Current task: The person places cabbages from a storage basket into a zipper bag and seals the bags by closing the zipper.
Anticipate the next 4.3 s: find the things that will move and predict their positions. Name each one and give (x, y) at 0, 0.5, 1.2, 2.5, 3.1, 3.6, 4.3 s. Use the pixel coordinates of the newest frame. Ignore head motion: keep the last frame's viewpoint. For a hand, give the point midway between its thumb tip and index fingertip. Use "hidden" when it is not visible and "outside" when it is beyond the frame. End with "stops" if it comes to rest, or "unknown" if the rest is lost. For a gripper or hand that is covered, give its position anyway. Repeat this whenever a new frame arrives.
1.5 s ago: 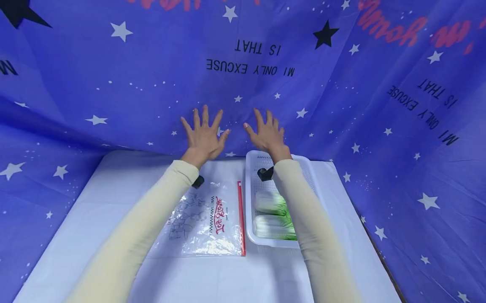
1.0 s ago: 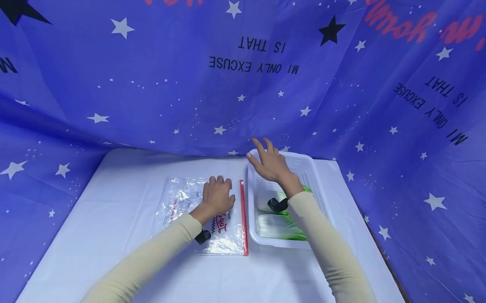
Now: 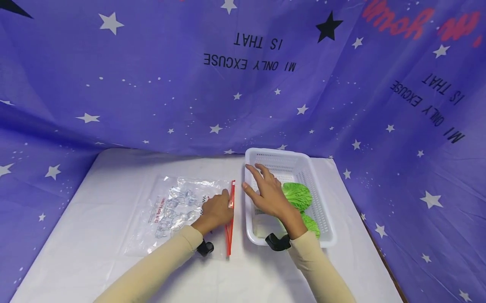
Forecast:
clear plastic bag with red zipper: (185, 215) (176, 215) (199, 202) (196, 204) (194, 189) (191, 194) (183, 220)
left hand: (227, 205) (204, 194) (200, 195) (192, 196) (163, 173) (175, 181) (176, 192)
right hand: (243, 176) (209, 216) (197, 231) (188, 228) (210, 233) (209, 222) (212, 228)

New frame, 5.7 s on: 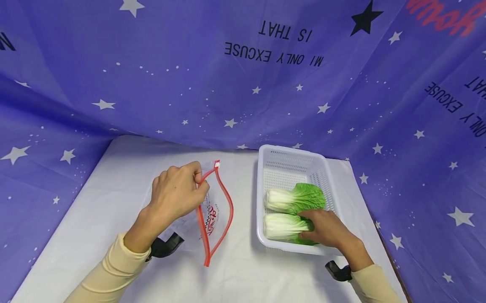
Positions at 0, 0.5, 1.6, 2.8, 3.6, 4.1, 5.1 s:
green and white cabbage: (295, 228) (295, 218) (252, 218) (204, 234) hidden hidden (191, 232)
left hand: (196, 184) (196, 184) (201, 193) (222, 205) (225, 209) (220, 204) (220, 202)
right hand: (298, 227) (302, 217) (259, 220) (215, 231) unknown

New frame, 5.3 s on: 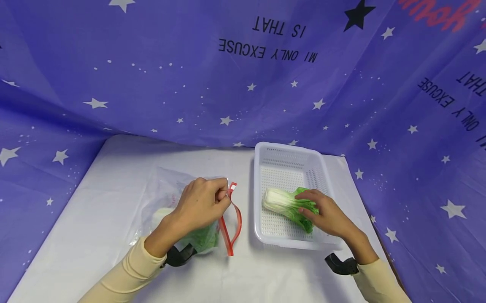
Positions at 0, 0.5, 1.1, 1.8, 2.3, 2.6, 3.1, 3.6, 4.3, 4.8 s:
clear plastic bag with red zipper: (182, 215) (183, 214) (184, 214) (184, 214) (184, 214) (185, 214) (187, 211) (183, 210) (194, 213) (189, 217)
green and white cabbage: (293, 205) (292, 206) (291, 208) (291, 205) (289, 211) (276, 220) (257, 213) (237, 217) (219, 199) (205, 205)
left hand: (217, 200) (217, 199) (217, 200) (216, 199) (217, 198) (217, 199) (218, 201) (221, 207) (229, 208) (228, 211)
right hand: (296, 206) (302, 205) (298, 210) (302, 201) (300, 207) (284, 215) (261, 205) (240, 212) (235, 209) (228, 217)

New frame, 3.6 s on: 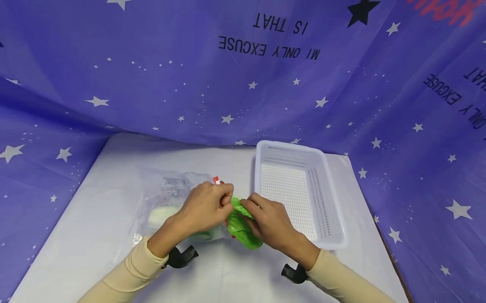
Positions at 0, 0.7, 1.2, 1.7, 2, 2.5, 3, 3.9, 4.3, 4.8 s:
clear plastic bag with red zipper: (182, 208) (193, 211) (189, 215) (190, 217) (194, 215) (204, 212) (220, 196) (223, 194) (217, 194) (216, 191)
green and white cabbage: (184, 222) (195, 225) (186, 231) (188, 234) (197, 231) (199, 226) (223, 208) (212, 200) (206, 203) (204, 207)
green and white cabbage: (235, 216) (218, 198) (204, 204) (195, 204) (196, 205) (204, 202) (213, 186) (238, 195) (231, 195) (231, 192)
left hand: (221, 206) (229, 206) (228, 209) (223, 202) (214, 191) (197, 177) (175, 169) (173, 159) (170, 165) (174, 170)
right hand: (240, 211) (235, 208) (228, 216) (217, 220) (225, 209) (235, 217) (257, 188) (287, 173) (252, 158) (175, 169)

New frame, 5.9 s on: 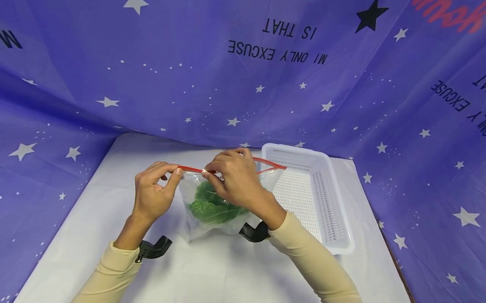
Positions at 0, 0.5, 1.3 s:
clear plastic bag with red zipper: (222, 197) (215, 197) (209, 197)
green and white cabbage: (213, 210) (206, 203) (196, 203)
left hand: (178, 170) (166, 166) (152, 166)
right hand: (203, 174) (236, 173) (257, 172)

